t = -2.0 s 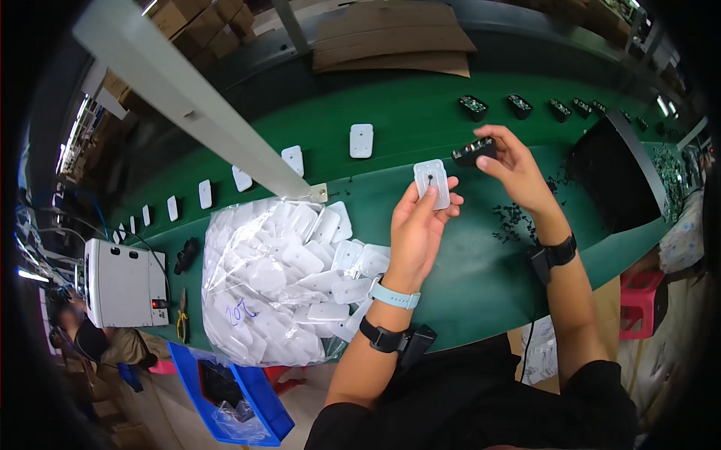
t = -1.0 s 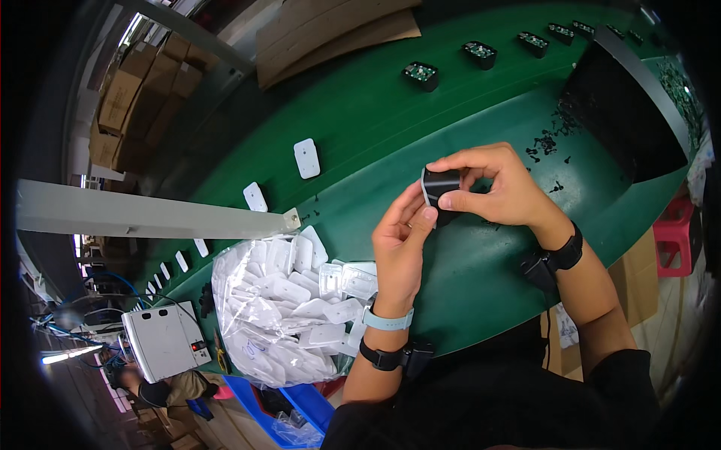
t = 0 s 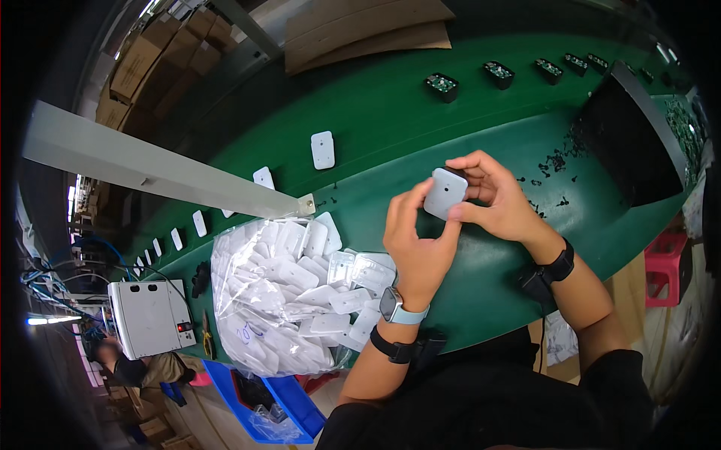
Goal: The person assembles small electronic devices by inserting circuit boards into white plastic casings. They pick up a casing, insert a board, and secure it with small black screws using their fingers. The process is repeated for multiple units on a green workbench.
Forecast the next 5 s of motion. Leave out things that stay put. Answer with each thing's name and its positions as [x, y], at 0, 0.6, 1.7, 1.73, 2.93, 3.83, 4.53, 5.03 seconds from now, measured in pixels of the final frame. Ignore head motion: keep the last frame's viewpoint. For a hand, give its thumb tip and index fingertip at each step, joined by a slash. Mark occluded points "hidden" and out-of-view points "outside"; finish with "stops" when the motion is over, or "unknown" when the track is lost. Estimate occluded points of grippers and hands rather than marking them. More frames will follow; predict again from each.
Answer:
white plastic cover: [445, 193] [455, 211] [373, 137] stops
black housing with circuit board: [460, 178] [456, 193] hidden hidden hidden hidden hidden hidden
white plastic cover: hidden hidden hidden hidden [439, 214] [442, 213] [458, 208] [462, 209]
left hand: [447, 205]/[429, 183] [443, 211]/[437, 196] [303, 245]/[294, 238] [302, 244]/[293, 238] [427, 194]/[431, 186] [435, 196]/[447, 190] [451, 208]/[462, 191] [457, 209]/[467, 189]
right hand: [452, 205]/[448, 169] [458, 218]/[458, 181] [475, 148]/[476, 145] [487, 153]/[488, 151] [506, 198]/[508, 195] [479, 245]/[476, 237] [479, 209]/[487, 202] [478, 209]/[483, 203]

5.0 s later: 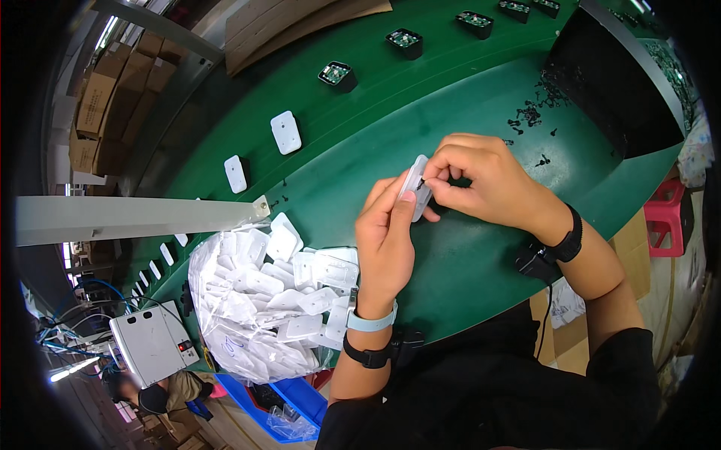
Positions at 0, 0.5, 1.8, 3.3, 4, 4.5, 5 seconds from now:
white plastic cover: [417, 188] [420, 187] [349, 171] [389, 176] [370, 176] [302, 112] [292, 114]
black housing with circuit board: [337, 77] [337, 77] [403, 181] [392, 150] [347, 169] hidden hidden
white plastic cover: hidden hidden [284, 241] [284, 241] [284, 241] [292, 223] [342, 170]
small black plastic pin: [421, 183] [424, 182] [362, 154] hidden hidden hidden hidden
left hand: [410, 190]/[421, 164] [414, 191]/[423, 171] [345, 174]/[361, 143] [398, 187]/[371, 167] [383, 178]/[354, 161] [301, 240]/[285, 228] [361, 182]/[313, 142]
right hand: [436, 185]/[440, 177] [433, 186]/[430, 165] [429, 157]/[414, 135] [404, 175]/[393, 140] [397, 165]/[383, 132] [320, 93]/[318, 74] [468, 164]/[466, 163]

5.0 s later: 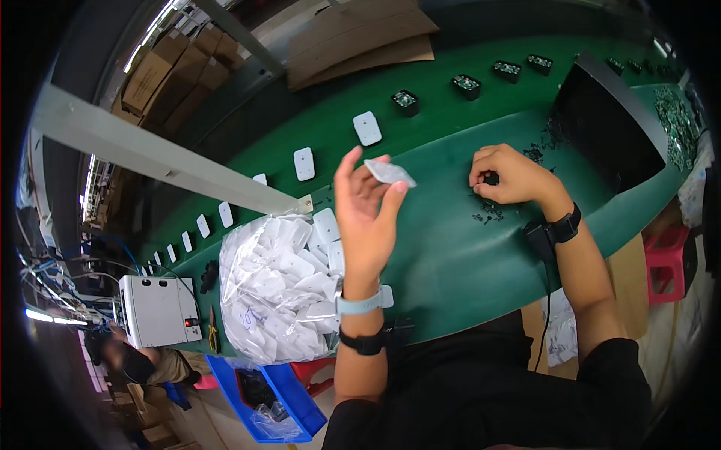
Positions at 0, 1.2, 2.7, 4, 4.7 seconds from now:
white plastic cover: [390, 173] [420, 179] [439, 192] [419, 182] [433, 190]
black housing with circuit board: [406, 102] [406, 102] [406, 102] [438, 153] [458, 160]
small black plastic pin: hidden hidden hidden [423, 180] [435, 189]
left hand: [402, 183]/[371, 151] [415, 183]/[404, 158] [443, 195]/[435, 180] [417, 184]/[407, 171] [432, 192]/[426, 178]
right hand: [481, 189]/[480, 188] [481, 201]/[482, 198] [455, 197]/[452, 176] [443, 181]/[453, 158] [448, 185]/[454, 170]

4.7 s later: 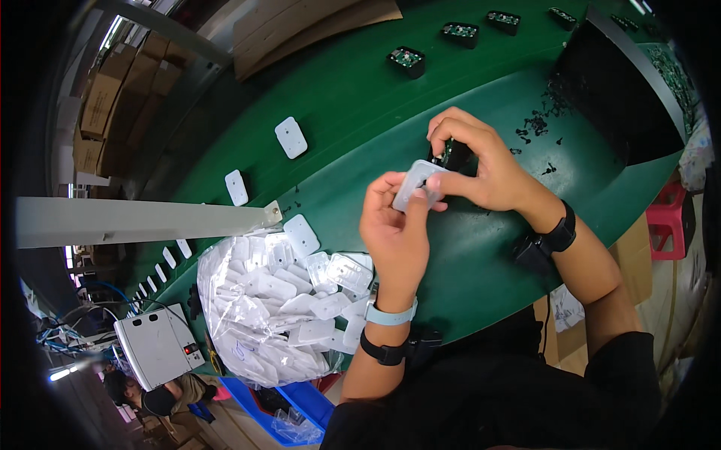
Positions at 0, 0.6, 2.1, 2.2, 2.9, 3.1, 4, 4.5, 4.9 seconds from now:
white plastic cover: [420, 186] [389, 173] [402, 167] [403, 168] [409, 171] [409, 173] [430, 163] [410, 150] [422, 165]
black housing with circuit board: [455, 156] [436, 165] [419, 175] [420, 177] [422, 171] [423, 171] [380, 179] [384, 173] [402, 179]
small black plastic pin: [422, 183] [388, 169] hidden hidden hidden hidden hidden hidden hidden
left hand: [419, 189]/[409, 170] [370, 180]/[385, 155] [411, 188]/[402, 164] [411, 188]/[401, 164] [421, 191]/[405, 163] [419, 191]/[398, 165] [409, 180]/[404, 162] [406, 189]/[386, 174] [412, 186]/[371, 171]
right hand: [437, 176]/[443, 156] [446, 163]/[435, 127] [427, 187]/[413, 154] [426, 187]/[413, 154] [432, 183]/[419, 154] [430, 181]/[416, 150] [441, 155]/[424, 127] [427, 169]/[416, 159] [426, 194]/[403, 145]

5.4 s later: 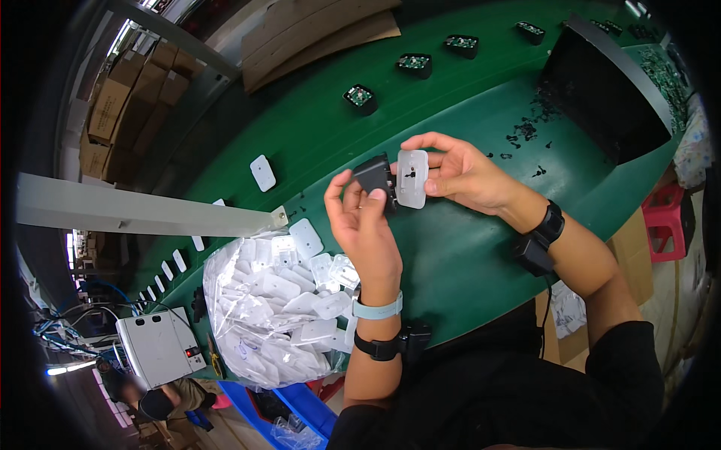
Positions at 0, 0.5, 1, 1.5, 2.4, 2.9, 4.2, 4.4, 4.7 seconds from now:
white plastic cover: [411, 178] [426, 171] [417, 174] [422, 180] [433, 187] [437, 196] [441, 196] [442, 196] [431, 192]
black housing with circuit board: [375, 181] [418, 227] [402, 215] [403, 218] [406, 220] [403, 225] [408, 225] [410, 226] [422, 239]
small black plastic pin: [411, 174] [427, 165] [421, 174] [425, 171] [433, 181] [437, 192] hidden hidden [429, 188]
left hand: [374, 191]/[347, 168] [399, 187]/[425, 190] [422, 191]/[430, 187] [423, 196]/[426, 190] [430, 202]/[433, 199] [427, 213]/[435, 208] [434, 212]/[439, 204] [437, 213]/[440, 202] [420, 207]/[438, 196]
right hand: [424, 186]/[402, 148] [446, 181]/[413, 137] [435, 183]/[435, 167] [438, 176]/[440, 167] [441, 177]/[428, 159] [449, 187]/[433, 172] [447, 193]/[442, 186] [444, 194]/[439, 184] [454, 204]/[419, 155]

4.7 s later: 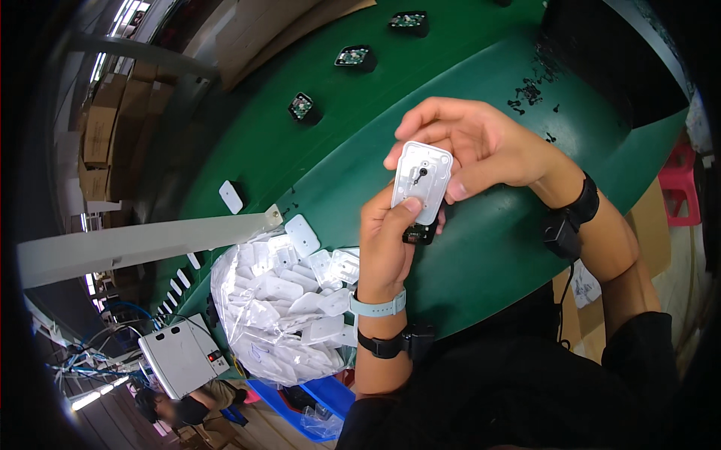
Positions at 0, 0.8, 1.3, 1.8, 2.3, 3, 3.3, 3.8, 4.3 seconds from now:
white plastic cover: [421, 181] [414, 167] [402, 166] [400, 165] [310, 161] [248, 180] stops
black housing with circuit board: [420, 231] [373, 186] [386, 173] [385, 170] [313, 165] hidden hidden hidden hidden
white plastic cover: [302, 234] [302, 234] [302, 234] [302, 234] [302, 234] [297, 224] [307, 217] [318, 187] [390, 161]
small black plastic pin: [420, 174] [413, 159] hidden hidden hidden hidden hidden hidden hidden
left hand: [413, 196]/[434, 180] [344, 180]/[345, 158] [392, 185]/[369, 170] [389, 186]/[368, 171] [317, 187]/[296, 186] [318, 237]/[298, 240] [324, 224]/[301, 230] [335, 204]/[323, 203] [372, 174]/[374, 134]
right hand: [449, 194]/[402, 140] [420, 173]/[396, 132] [408, 200]/[387, 148] [410, 196]/[392, 148] [334, 171]/[331, 154] [253, 136]/[259, 114] [438, 110]/[442, 107] [500, 116]/[498, 116] [497, 125]/[497, 124]

